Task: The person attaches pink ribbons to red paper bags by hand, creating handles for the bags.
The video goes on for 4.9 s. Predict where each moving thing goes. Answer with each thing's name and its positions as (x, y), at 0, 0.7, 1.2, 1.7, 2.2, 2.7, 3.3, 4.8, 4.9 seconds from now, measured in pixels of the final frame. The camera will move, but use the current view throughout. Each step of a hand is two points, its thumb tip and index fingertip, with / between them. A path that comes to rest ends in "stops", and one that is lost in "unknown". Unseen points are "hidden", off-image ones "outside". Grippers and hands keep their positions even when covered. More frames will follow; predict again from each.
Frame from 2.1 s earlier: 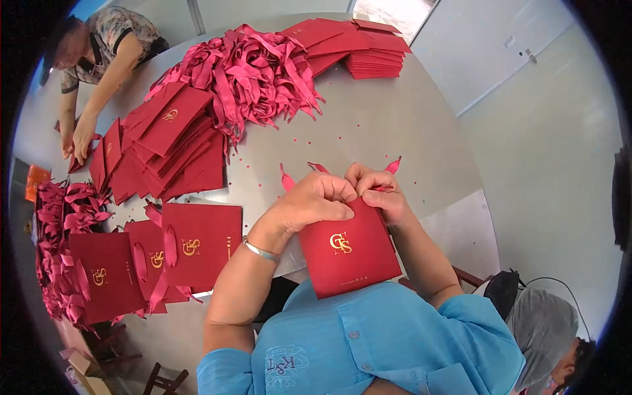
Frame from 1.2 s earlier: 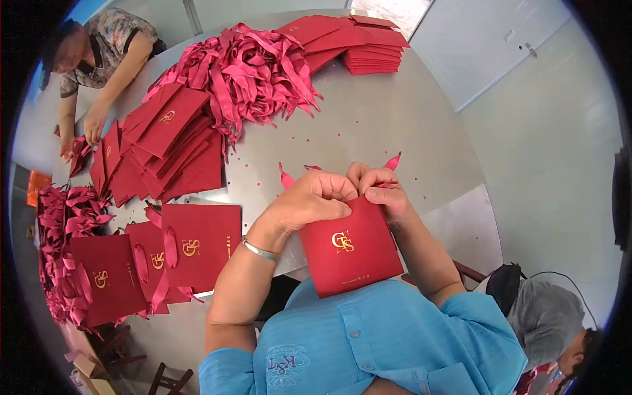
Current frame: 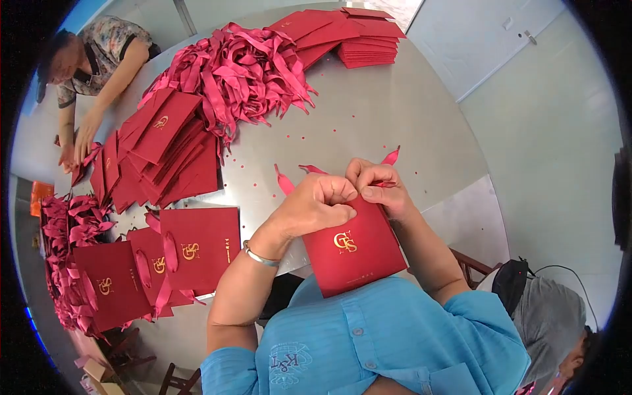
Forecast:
pink satin ribbon: (385, 177) (386, 178) (386, 179) (386, 180) (386, 183) (384, 179) (383, 190) (378, 190) (377, 189)

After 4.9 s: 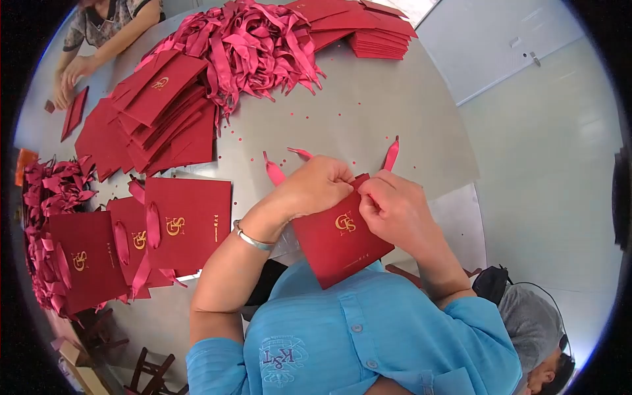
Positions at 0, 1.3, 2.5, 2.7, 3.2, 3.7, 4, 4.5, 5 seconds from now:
pink satin ribbon: (385, 176) (381, 197) (379, 205) (378, 201) (376, 198) (377, 203) (387, 192) (400, 198) (421, 186)
left hand: (346, 189)/(350, 189) (355, 192)/(350, 188) (357, 201)/(352, 193) (355, 203)/(352, 191) (357, 199)/(351, 191) (353, 203)/(349, 191) (356, 199)/(352, 189) stops
right hand: (369, 193)/(369, 193) (365, 172)/(360, 173) (345, 154)/(352, 145) (339, 141)/(347, 137) (332, 130)/(339, 127) (341, 127)/(343, 121) (399, 158)/(402, 160) (414, 166)/(411, 165) (433, 187)/(435, 166)

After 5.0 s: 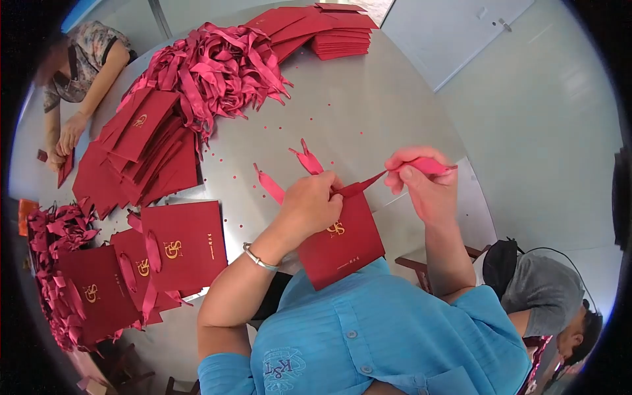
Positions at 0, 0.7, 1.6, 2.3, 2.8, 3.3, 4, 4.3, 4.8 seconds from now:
pink satin ribbon: (391, 171) (368, 155) (327, 168) (360, 145) (372, 163) (355, 185) (344, 184) (339, 191) (336, 188)
left hand: (335, 195)/(335, 188) (335, 196)/(343, 189) (337, 203)/(346, 198) (341, 204)/(342, 198) (339, 202)/(342, 197) (341, 204)/(346, 195) (317, 193)/(323, 183) (294, 209)/(306, 198) (287, 210)/(298, 200)
right hand: (403, 169)/(401, 148) (383, 130)/(369, 137) (321, 146)/(311, 140) (372, 115)/(361, 113) (386, 113)/(365, 124) (353, 172)/(347, 178) (343, 189)/(342, 187) (339, 193)/(338, 190) (341, 187)/(339, 184)

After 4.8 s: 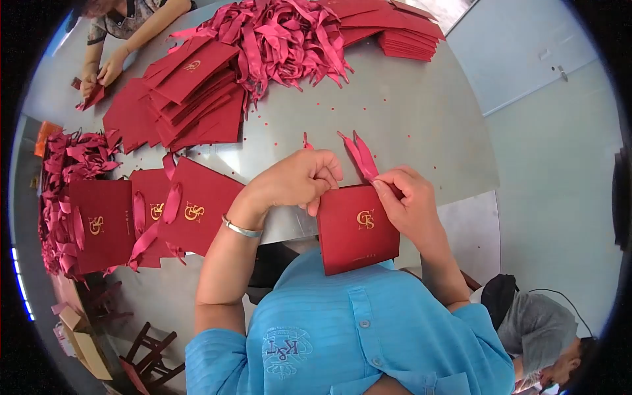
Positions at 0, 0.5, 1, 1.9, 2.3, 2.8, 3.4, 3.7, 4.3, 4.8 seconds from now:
pink satin ribbon: (376, 182) (365, 183) (370, 184) (365, 185) (370, 186) (368, 189) (375, 195) (388, 204) (376, 197) (375, 196)
left hand: (322, 190)/(335, 183) (326, 197)/(340, 185) (334, 203)/(346, 184) (343, 204)/(350, 185) (344, 209)/(353, 197) (345, 210)/(354, 200) (349, 208)/(354, 201) (348, 212)/(354, 202) (348, 207)/(355, 195) (349, 207)/(356, 195)
right hand: (381, 182)/(380, 179) (362, 186)/(362, 183) (368, 186)/(368, 180) (365, 187)/(366, 182) (370, 188)/(372, 183) (365, 189)/(365, 184) (370, 195)/(370, 187) (378, 198)/(378, 196) (373, 201)/(368, 198) (376, 203)/(373, 203)

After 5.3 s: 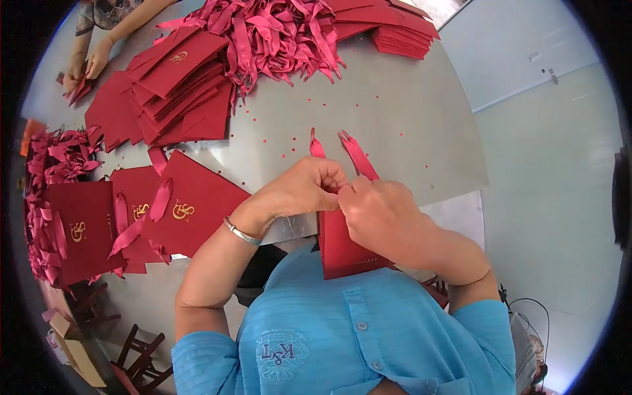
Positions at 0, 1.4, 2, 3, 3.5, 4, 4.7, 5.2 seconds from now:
red paper bag with gold logo: (358, 234) (368, 230) (363, 229) (363, 233) (365, 233) (373, 229) (378, 232) (375, 234)
pink satin ribbon: (361, 193) (389, 207) (391, 209) (391, 199) (391, 197) (394, 196) (393, 198) (387, 200)
left hand: (342, 206)/(346, 196) (347, 201)/(360, 187) (347, 208)/(354, 198) (353, 206)/(358, 198) (356, 204)/(362, 199) (360, 199)/(366, 198) (356, 203)/(363, 203) (354, 204)/(359, 204)
right hand: (359, 207)/(361, 209) (413, 160)/(404, 154) (364, 181)/(348, 175) (359, 185)/(337, 179) (358, 195)/(328, 183) (362, 195)/(332, 182) (370, 199)/(337, 191) (368, 201)/(339, 184)

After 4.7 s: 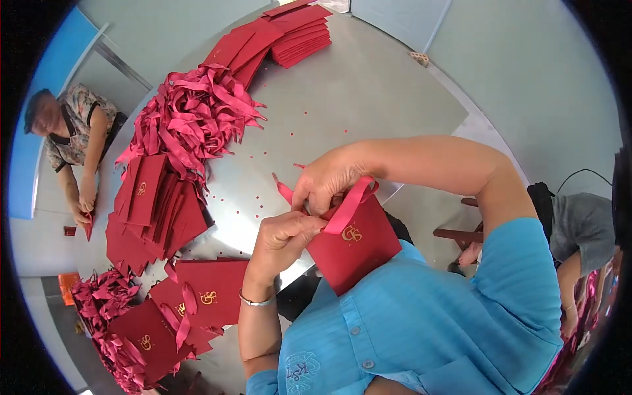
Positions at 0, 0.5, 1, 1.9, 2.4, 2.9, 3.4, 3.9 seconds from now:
red paper bag with gold logo: (354, 241) (353, 244) (357, 240) (347, 238) (342, 240) (303, 196) (300, 220) (297, 235)
pink satin ribbon: (352, 204) (348, 209) (330, 212) (329, 215) (325, 216) (283, 178) (294, 201) (289, 211)
left hand: (319, 229)/(324, 225) (318, 230)/(322, 228) (322, 232)/(316, 211) (240, 199)/(239, 196) (271, 212)/(265, 217) (238, 198)/(250, 179) (273, 211)/(271, 197) (275, 222)/(273, 200)
right hand: (326, 220)/(304, 224) (327, 222)/(304, 216) (301, 162)/(294, 147) (358, 208)/(361, 174) (378, 239)/(379, 195) (350, 197)/(343, 166) (335, 175)/(311, 169) (303, 201)/(284, 190)

